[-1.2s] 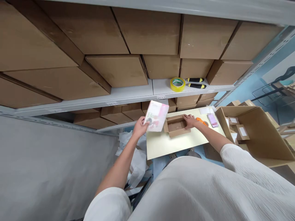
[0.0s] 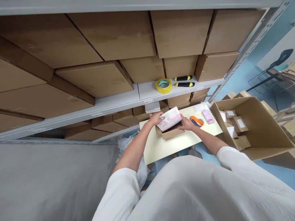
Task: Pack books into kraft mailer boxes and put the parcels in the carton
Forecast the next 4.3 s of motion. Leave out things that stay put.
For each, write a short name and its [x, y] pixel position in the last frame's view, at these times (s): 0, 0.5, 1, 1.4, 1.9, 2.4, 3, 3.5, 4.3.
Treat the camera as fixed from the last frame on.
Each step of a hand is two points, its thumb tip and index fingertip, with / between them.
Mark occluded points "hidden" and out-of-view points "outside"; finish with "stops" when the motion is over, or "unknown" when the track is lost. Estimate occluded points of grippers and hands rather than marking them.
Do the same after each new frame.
pink and white wrapped book: [169, 119] [170, 121] [172, 122] [171, 123] [173, 123] [173, 125] [172, 128] [173, 127] [169, 128]
left hand: [161, 119]/[163, 117] [162, 120]/[164, 118] [163, 123]/[166, 118] [163, 123]/[166, 121] [169, 126]/[168, 124] [168, 125]/[168, 123] [166, 127]/[167, 127] unknown
right hand: [179, 129]/[180, 113] [179, 129]/[179, 118] [179, 125]/[180, 120] [180, 125]/[181, 119] [180, 123]/[181, 121] [178, 118]/[177, 118] [178, 122]/[178, 123] [179, 121]/[178, 118] [185, 119]/[185, 117]

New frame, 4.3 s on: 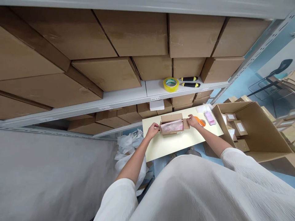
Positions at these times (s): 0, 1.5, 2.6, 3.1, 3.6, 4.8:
orange and blue tape dispenser: [201, 122] [201, 122] [201, 122] [201, 122] [197, 120] [186, 113]
left hand: [159, 128]/[158, 127] [164, 128]/[162, 126] [166, 132]/[166, 127] [168, 134]/[168, 128] [170, 133]/[169, 127] [168, 129]/[169, 125]
right hand: [188, 119]/[188, 117] [181, 121]/[180, 120] [179, 124]/[180, 119] [179, 125]/[180, 119] [198, 124]/[197, 123] [189, 118]/[188, 113]

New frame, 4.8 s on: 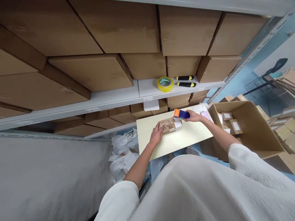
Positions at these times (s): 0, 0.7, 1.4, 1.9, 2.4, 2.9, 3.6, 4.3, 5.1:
orange and blue tape dispenser: [182, 114] [169, 121] [168, 123] [171, 121] [172, 122] [172, 122] [171, 122] [172, 123] [191, 115]
left hand: [163, 130]/[164, 125] [159, 127]/[160, 126] [161, 123]/[154, 121] unknown
right hand: [185, 119]/[184, 114] [176, 125]/[173, 119] [178, 125]/[174, 121] [178, 125]/[175, 120] [181, 123]/[177, 118] [182, 122]/[176, 118] [183, 122]/[176, 119] [181, 122]/[174, 117] [197, 115]/[192, 112]

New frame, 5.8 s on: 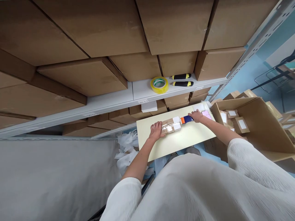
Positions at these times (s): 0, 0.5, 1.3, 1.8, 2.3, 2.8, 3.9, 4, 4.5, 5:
orange and blue tape dispenser: [187, 119] [188, 123] [193, 123] [195, 123] stops
left hand: [164, 135]/[163, 122] [165, 135]/[163, 122] [166, 134]/[163, 122] [164, 135]/[158, 124] [167, 138]/[166, 126] [173, 130]/[172, 124] [197, 117]/[196, 113] [196, 117]/[195, 113] [195, 117]/[195, 113] [200, 106]/[198, 103]
right hand: [194, 120]/[190, 116] [191, 125]/[189, 121] [196, 127]/[194, 122] [185, 124]/[185, 120] [172, 134]/[170, 124] [180, 126]/[178, 121] [196, 108]/[198, 106] [195, 108]/[197, 105] [199, 106]/[198, 106] [204, 104]/[204, 105]

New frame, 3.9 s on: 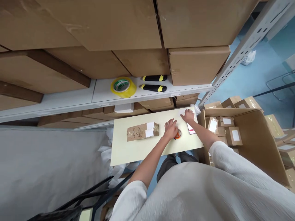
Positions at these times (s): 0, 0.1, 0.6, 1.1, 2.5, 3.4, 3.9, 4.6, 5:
white shipping label: [185, 112] [185, 112] [183, 113] [185, 111] [185, 112] [174, 114] [167, 120] [134, 135] [132, 137]
white label backing strip: [194, 110] [194, 110] [193, 110] [191, 109] [193, 109] [187, 112] stops
left hand: [176, 127]/[177, 122] [176, 127]/[177, 121] [175, 127]/[177, 122] [184, 115]/[183, 111] [178, 114]/[179, 114] [171, 116]/[169, 111] [161, 120]/[158, 114] [131, 135]/[128, 126] [130, 135]/[125, 128]
right hand: [181, 114]/[185, 112] [180, 114]/[184, 111] [185, 113]/[185, 112] [188, 113]/[189, 114] [197, 110]/[197, 110] [194, 113]/[195, 107] [176, 121]/[175, 120] [146, 133]/[147, 132] [145, 133]/[147, 131]

